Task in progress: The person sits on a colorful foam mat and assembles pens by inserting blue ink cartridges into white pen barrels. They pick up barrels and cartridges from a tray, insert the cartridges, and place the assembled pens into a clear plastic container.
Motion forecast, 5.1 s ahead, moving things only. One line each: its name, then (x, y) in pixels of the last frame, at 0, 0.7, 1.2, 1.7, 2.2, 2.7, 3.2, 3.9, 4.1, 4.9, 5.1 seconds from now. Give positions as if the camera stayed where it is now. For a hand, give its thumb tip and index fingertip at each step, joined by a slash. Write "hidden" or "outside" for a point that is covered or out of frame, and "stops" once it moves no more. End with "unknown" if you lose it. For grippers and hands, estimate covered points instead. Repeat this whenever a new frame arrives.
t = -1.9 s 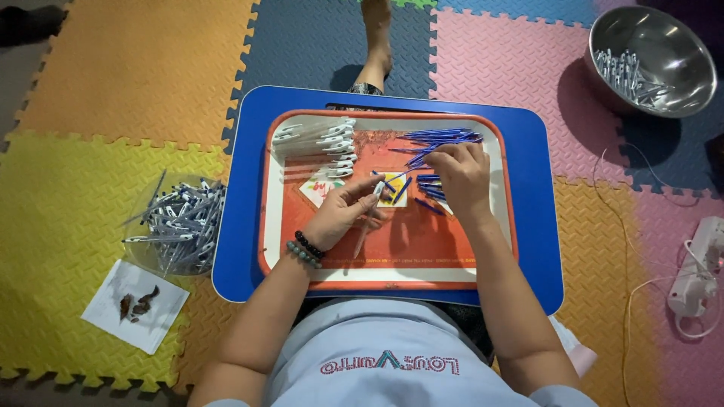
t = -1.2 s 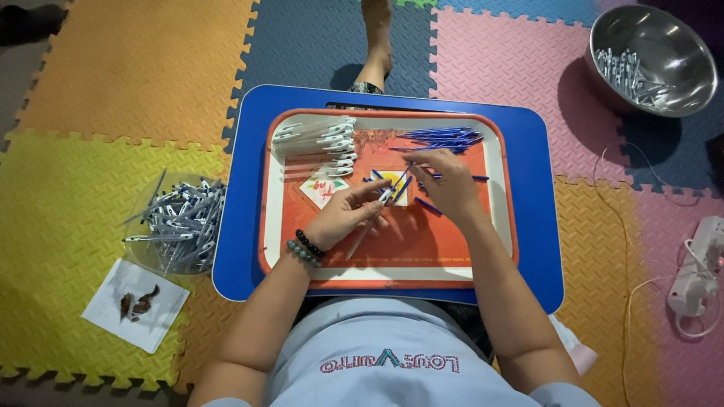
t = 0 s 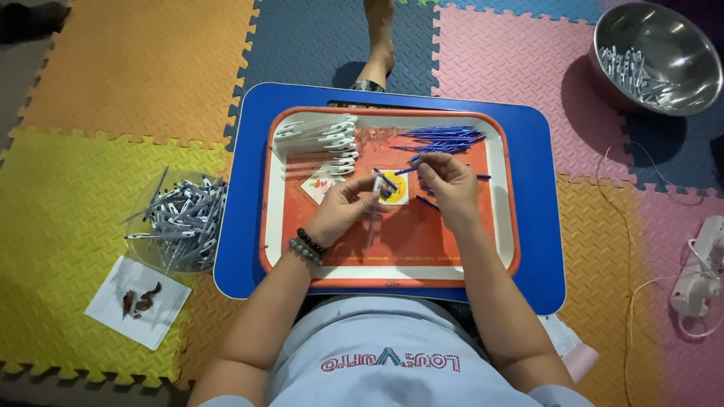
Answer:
white and clear pen barrel: (374, 206) (377, 217) (374, 225) (372, 223) (373, 222) (380, 205) (380, 205) (382, 205) (381, 204) hidden hidden
short blue pen plunger: (408, 170) (401, 183) (396, 192) (395, 191) (393, 193) hidden hidden hidden hidden hidden hidden
left hand: (375, 196)/(377, 176) (380, 205)/(387, 189) (382, 209)/(388, 193) (380, 208)/(386, 193) (380, 208)/(385, 190) (377, 208)/(385, 197) (376, 208)/(386, 199) (377, 209)/(385, 200) (375, 208)/(383, 199) (253, 179)/(253, 169) (318, 186)/(321, 176)
right hand: (422, 165)/(424, 157) (409, 175)/(413, 160) (402, 181)/(405, 172) (404, 179)/(403, 173) (398, 185)/(399, 182) (417, 170)/(417, 175) (413, 174)/(411, 177) (413, 173)/(411, 178) (413, 173)/(410, 178) (381, 151)/(384, 152) (389, 176)/(394, 170)

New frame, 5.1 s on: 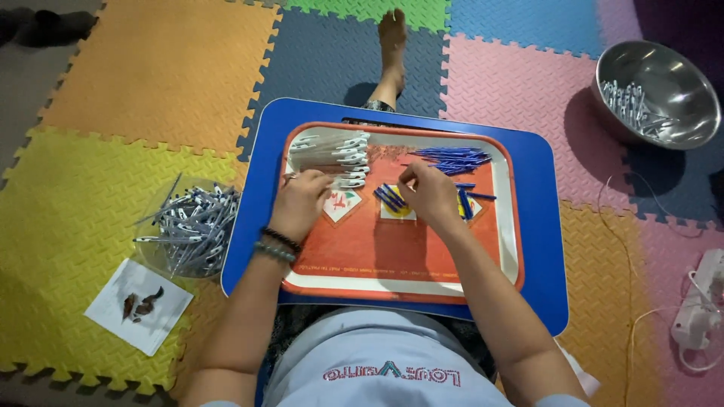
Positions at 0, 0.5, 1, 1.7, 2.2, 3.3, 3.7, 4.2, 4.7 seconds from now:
white and clear pen barrel: (330, 183) (367, 183) (376, 197) (381, 204) (382, 204) (375, 196) (377, 197) stops
left hand: (329, 193)/(332, 183) (362, 192)/(368, 185) (369, 206)/(377, 199) (375, 209)/(385, 202) (374, 208)/(384, 203) (368, 200)/(376, 193) (370, 203)/(377, 197) stops
right hand: (399, 187)/(404, 181) (416, 184)/(419, 178) (409, 185)/(411, 181) (412, 190)/(411, 186) (414, 188)/(418, 178) (438, 186)/(444, 183) (427, 183)/(433, 182) (421, 180)/(421, 177) (418, 180)/(420, 179)

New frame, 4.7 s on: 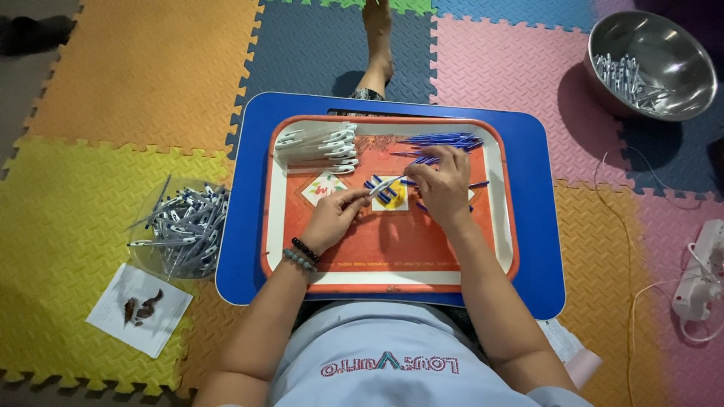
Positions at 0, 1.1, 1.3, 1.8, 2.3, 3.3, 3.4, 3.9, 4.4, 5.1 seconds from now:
white and clear pen barrel: (371, 193) (360, 180) (357, 181) (374, 202) (368, 191) (372, 198) (372, 198) (373, 198) (372, 198) (362, 189)
short blue pen plunger: (387, 188) (387, 182) (397, 170) (408, 166) (404, 167) (404, 180) (404, 180) (397, 186) hidden hidden
left hand: (362, 201)/(371, 193) (354, 188)/(360, 175) (353, 187)/(356, 171) (368, 202)/(375, 187) (361, 198)/(367, 185) (363, 204)/(373, 194) (364, 204)/(373, 195) (363, 205)/(372, 197) (364, 207)/(374, 199) (356, 199)/(364, 191)
right hand: (408, 170)/(409, 169) (395, 188)/(394, 180) (402, 179)/(405, 162) (409, 167)/(407, 163) (412, 171)/(413, 165) (414, 172)/(414, 169) (415, 172)/(414, 169) (401, 179)/(401, 182) (399, 183)/(398, 182) (401, 171)/(401, 165)

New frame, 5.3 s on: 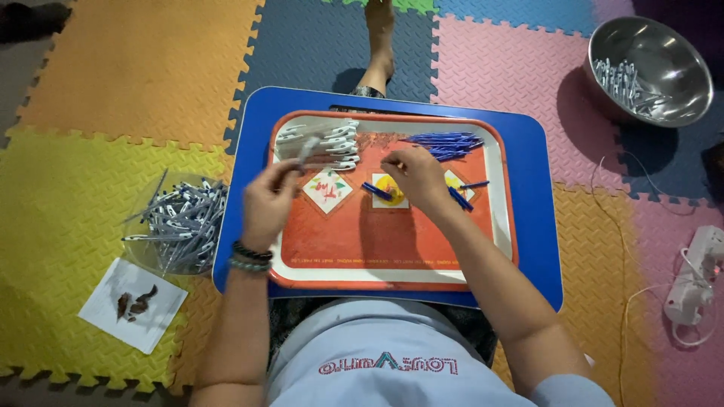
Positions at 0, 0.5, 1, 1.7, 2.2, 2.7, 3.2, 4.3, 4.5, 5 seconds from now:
white and clear pen barrel: hidden hidden hidden (375, 191) (373, 193) (365, 186) (362, 182) (364, 193) stops
left hand: (292, 173)/(299, 162) (211, 180)/(203, 169) (325, 175)/(328, 163) (368, 196)/(375, 192) (366, 198)/(374, 195) (360, 189)/(369, 183) (358, 188)/(364, 182) (360, 191)/(366, 187) (360, 192)/(367, 187) (364, 196)/(371, 189)
right hand: (382, 168)/(385, 162) (371, 149)/(372, 144) (384, 162)/(390, 159) (409, 169)/(412, 160) (397, 176)/(402, 172) (428, 166)/(429, 162) (412, 177)/(416, 173) (435, 167)/(440, 164) (439, 164)/(440, 161) (406, 173)/(406, 169)

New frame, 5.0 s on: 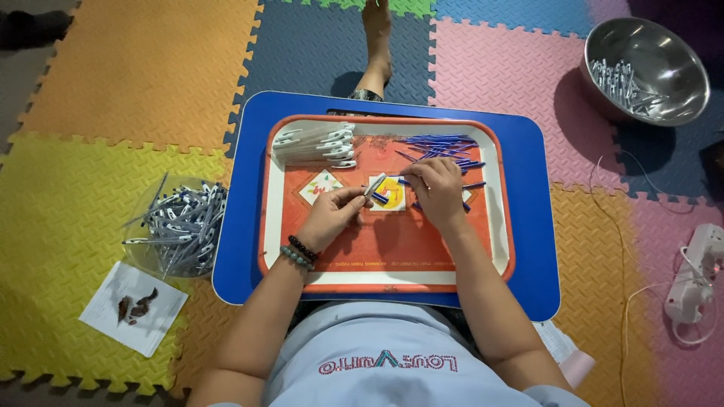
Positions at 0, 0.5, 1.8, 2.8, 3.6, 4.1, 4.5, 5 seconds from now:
white and clear pen barrel: (366, 194) (371, 199) (351, 186) (363, 194) (369, 194) stops
short blue pen plunger: hidden hidden (387, 187) (402, 171) (400, 181) (395, 185) hidden hidden
left hand: (361, 198)/(368, 191) (364, 203)/(371, 197) (349, 183)/(334, 149) (364, 198)/(369, 178) (361, 200)/(369, 192) stops
right hand: (403, 174)/(403, 170) (404, 176)/(405, 173) (388, 191)/(390, 184) (405, 178)/(403, 171) (409, 177)/(417, 170) (403, 180)/(403, 178) (396, 182)/(397, 186) (396, 185)/(396, 183)

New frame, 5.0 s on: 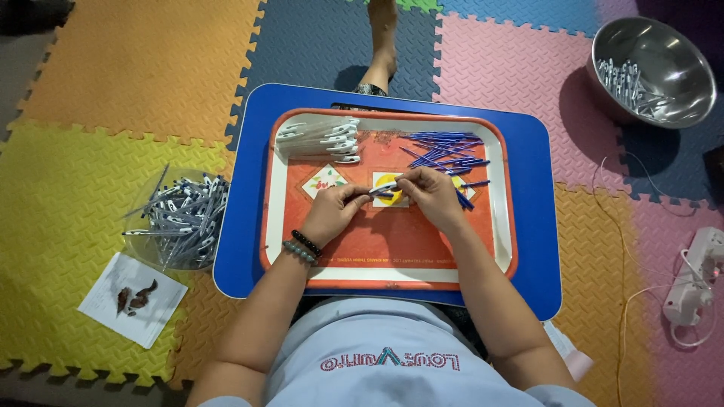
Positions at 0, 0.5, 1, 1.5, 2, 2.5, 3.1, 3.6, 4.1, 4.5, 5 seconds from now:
white and clear pen barrel: (372, 192) (352, 171) (219, 146) hidden hidden hidden hidden hidden hidden hidden hidden
white and clear pen barrel: hidden hidden hidden hidden hidden (379, 192) (384, 196) (380, 194) (369, 178) (371, 180) (374, 184)
left hand: (365, 198)/(371, 192) (348, 183)/(350, 162) (226, 165)/(219, 147) (293, 145)/(300, 137) (309, 148)/(315, 145) (376, 204)/(383, 192) (377, 208)/(387, 198) (375, 200)/(384, 191) (365, 186)/(367, 172) (364, 189)/(368, 177) (367, 197)/(374, 187)
right hand: (399, 182)/(398, 180) (405, 173)/(409, 172) (406, 174)/(414, 173) (401, 183)/(409, 179) (396, 188)/(405, 182) (412, 170)/(412, 164) (407, 175)/(408, 170) (427, 161)/(425, 157) (436, 167)/(439, 163) (439, 159)/(435, 158) (439, 157)/(435, 159)

